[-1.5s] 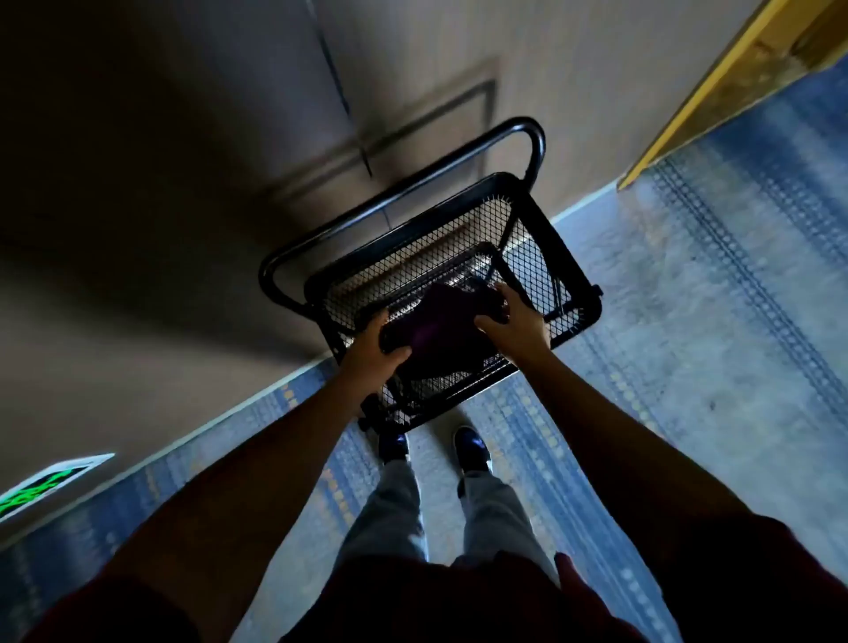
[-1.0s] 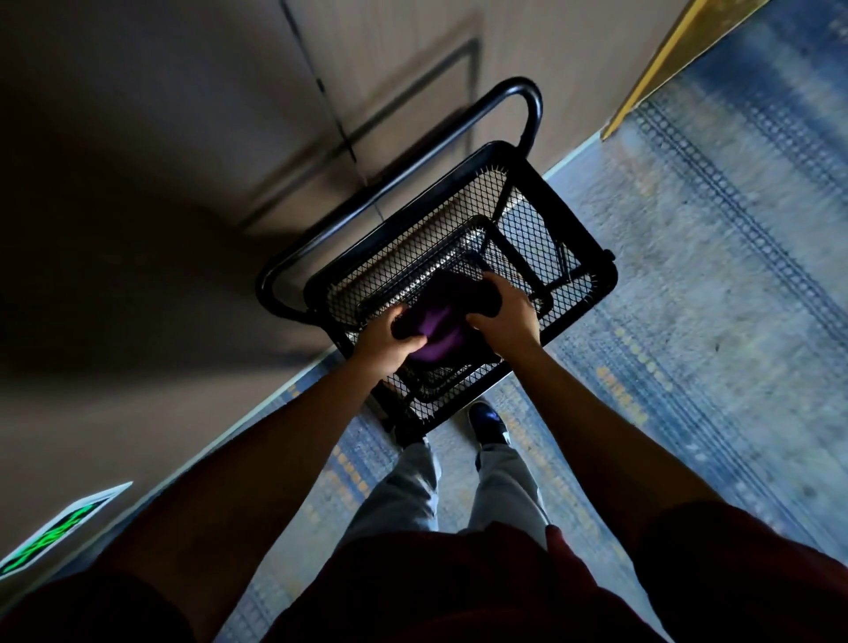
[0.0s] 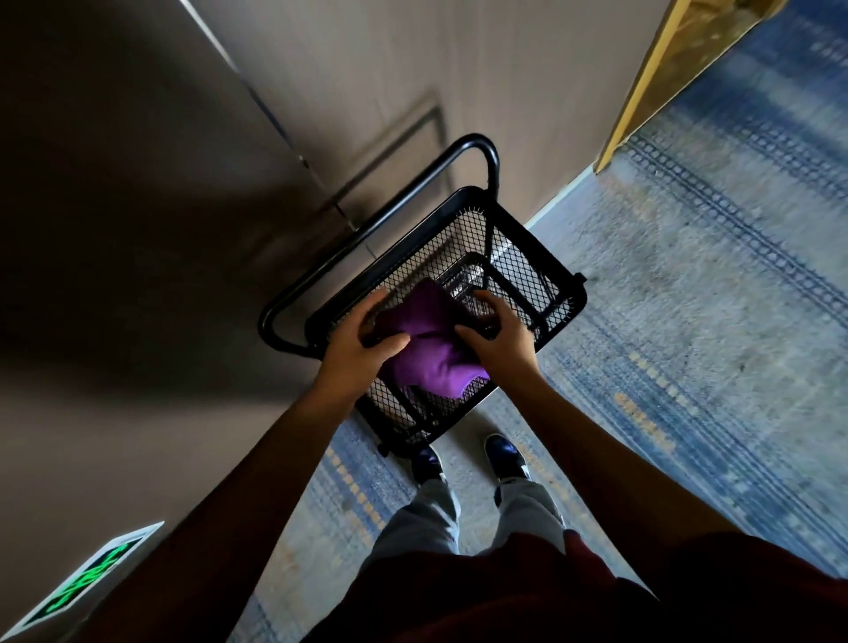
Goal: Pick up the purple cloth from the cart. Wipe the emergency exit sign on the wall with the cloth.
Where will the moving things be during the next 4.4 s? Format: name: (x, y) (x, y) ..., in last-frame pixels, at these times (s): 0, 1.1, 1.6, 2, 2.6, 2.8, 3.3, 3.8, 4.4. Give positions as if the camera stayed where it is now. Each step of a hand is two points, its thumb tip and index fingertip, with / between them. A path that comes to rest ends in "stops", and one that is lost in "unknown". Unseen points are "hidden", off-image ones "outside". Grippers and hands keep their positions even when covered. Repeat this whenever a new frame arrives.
purple cloth: (432, 342) (297, 410) outside outside outside outside outside outside outside
left hand: (406, 341)/(392, 293) (218, 415)/(171, 373) outside outside outside outside outside outside outside
right hand: (458, 329)/(476, 296) (301, 366)/(299, 283) outside outside outside outside outside outside outside

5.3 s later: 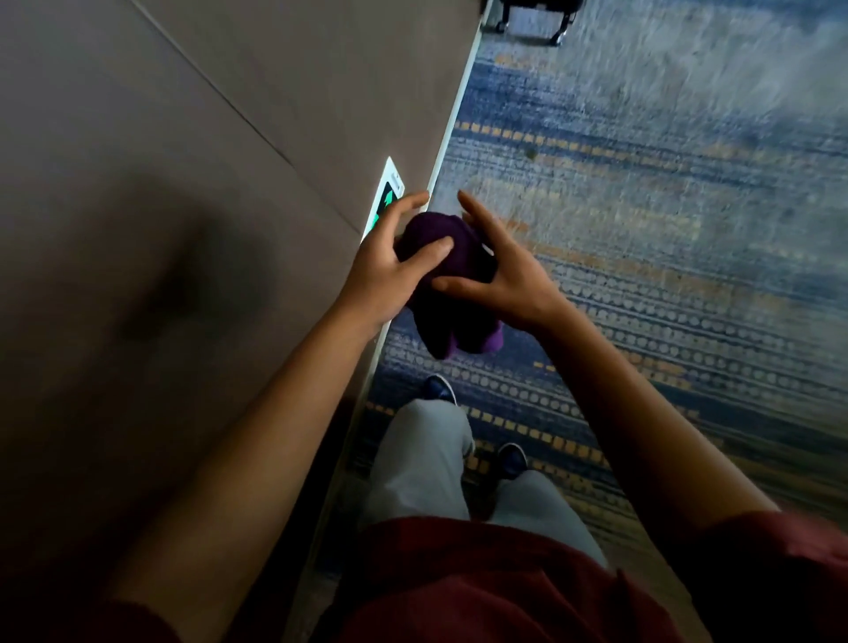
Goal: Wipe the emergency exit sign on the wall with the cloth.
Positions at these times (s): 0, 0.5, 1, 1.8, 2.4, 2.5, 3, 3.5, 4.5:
purple cloth: (448, 281) (443, 274) (430, 284) (405, 279) (394, 272) (396, 273) (406, 231) (395, 190) (380, 208)
left hand: (447, 238)/(431, 195) (442, 243)/(429, 218) (428, 258)/(424, 241) (403, 261)/(398, 240) (395, 253)/(389, 232) (398, 254)/(394, 235) (386, 223)/(381, 193) (381, 201)/(374, 166) (365, 202)/(365, 170)
right hand: (434, 285)/(459, 196) (434, 280)/(455, 233) (425, 283)/(438, 252) (403, 275)/(408, 244) (398, 269)/(399, 241) (398, 272)/(400, 241) (407, 225)/(419, 198) (403, 179)/(418, 158) (378, 205)/(385, 187)

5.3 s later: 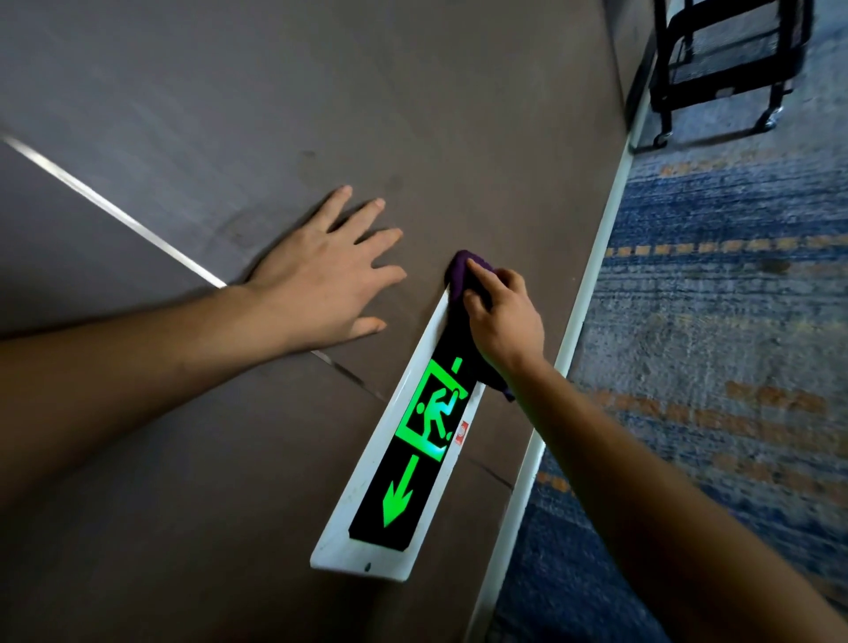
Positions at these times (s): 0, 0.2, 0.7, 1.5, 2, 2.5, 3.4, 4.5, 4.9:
purple cloth: (470, 305) (464, 361) (475, 306) (459, 376) (423, 396) (450, 395) (415, 455) (399, 420) (353, 502)
left hand: (388, 321)/(403, 264) (389, 321)/(403, 263) (390, 319)/(406, 263) (378, 334)/(398, 281) (353, 354)/(377, 290) (326, 390)/(356, 317) (295, 427)/(327, 332) (283, 473)/(311, 378) (262, 495)/(302, 405)
right hand: (470, 287)/(471, 259) (456, 339)/(457, 307) (466, 298)/(497, 251) (451, 366)/(467, 313) (409, 406)/(417, 357) (445, 392)/(459, 334) (411, 467)/(412, 413) (396, 425)/(402, 372) (346, 521)/(347, 466)

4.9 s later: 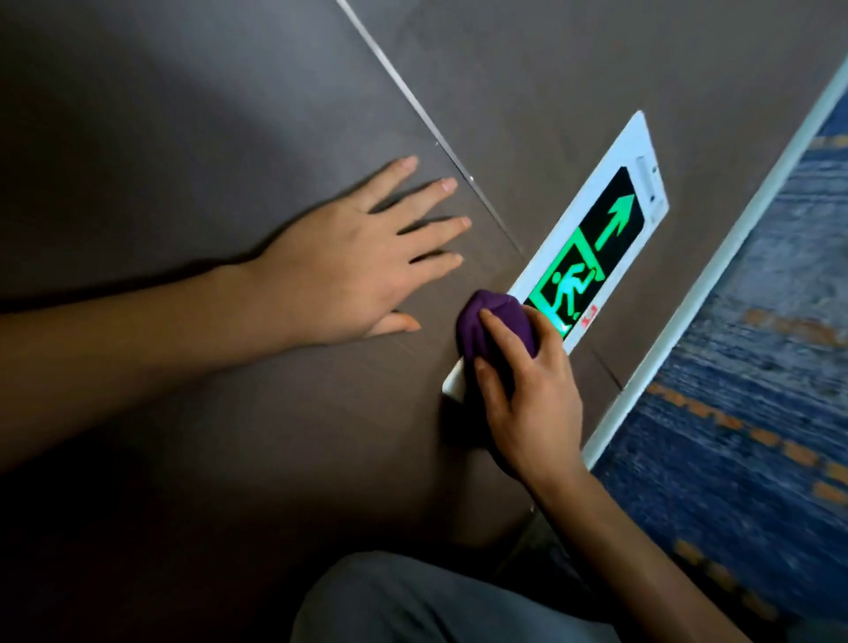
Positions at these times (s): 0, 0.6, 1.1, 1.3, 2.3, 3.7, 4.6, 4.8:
purple cloth: (488, 345) (495, 335) (480, 424) (494, 430) (513, 444) (530, 413) (567, 393) (571, 398)
left hand: (415, 315)/(457, 239) (422, 314)/(458, 238) (429, 316)/(472, 247) (427, 318)/(473, 250) (434, 338)/(471, 272) (450, 332)/(482, 275) (526, 256)/(553, 201) (537, 249)/(566, 192)
right hand: (478, 359)/(486, 311) (481, 339)/(494, 297) (472, 440)/(474, 399) (486, 444)/(491, 403) (519, 425)/(538, 392) (534, 393)/(553, 353) (568, 365)/(592, 327) (577, 371)/(595, 334)

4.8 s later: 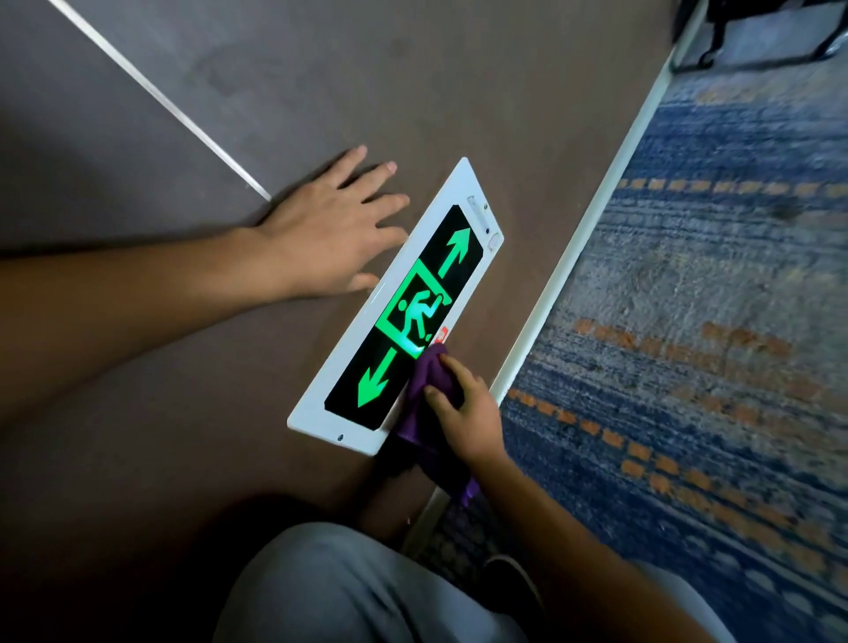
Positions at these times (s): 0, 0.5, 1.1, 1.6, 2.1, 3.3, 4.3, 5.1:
purple cloth: (427, 414) (447, 356) (505, 264) (481, 258) (483, 272) (504, 268) (484, 266) (387, 369)
left hand: (376, 280)/(400, 227) (395, 260)/(413, 204) (405, 242)/(423, 187) (401, 232)/(418, 153) (401, 229)/(419, 154) (379, 249)/(397, 161) (344, 279)/(365, 213) (315, 309)/(337, 244)
right hand: (430, 389)/(447, 352) (450, 326)/(473, 298) (505, 229)/(524, 204) (490, 218)/(498, 198) (492, 228)/(497, 210) (514, 233)/(529, 205) (487, 241)/(507, 208) (370, 393)/(374, 347)

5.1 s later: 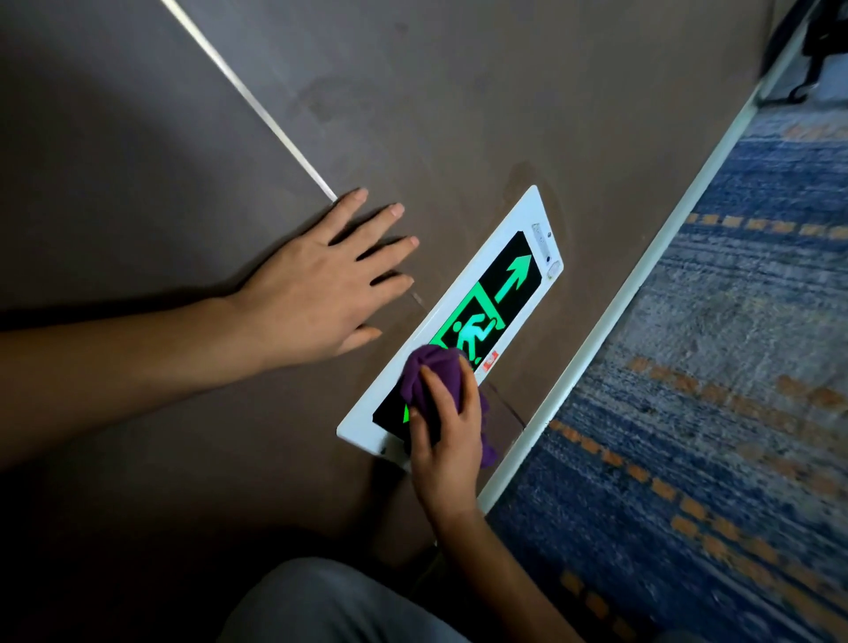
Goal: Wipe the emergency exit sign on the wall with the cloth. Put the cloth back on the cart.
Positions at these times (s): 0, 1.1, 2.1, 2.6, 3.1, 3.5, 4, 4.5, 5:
purple cloth: (436, 390) (401, 435) (493, 312) (529, 298) (546, 412) (603, 386) (624, 375) (731, 497) hidden
left hand: (375, 325)/(403, 264) (361, 347)/(386, 287) (381, 332)/(404, 273) (396, 323)/(418, 265) (485, 331)/(491, 298) (604, 337)/(606, 337) (610, 322)/(614, 313) (804, 467)/(754, 412) unknown
right hand: (417, 412)/(426, 367) (387, 456)/(377, 419) (486, 323)/(489, 287) (527, 282)/(539, 248) (536, 370)/(558, 342) (645, 331)/(638, 298) (626, 342)/(717, 292) (725, 494)/(820, 436) unknown

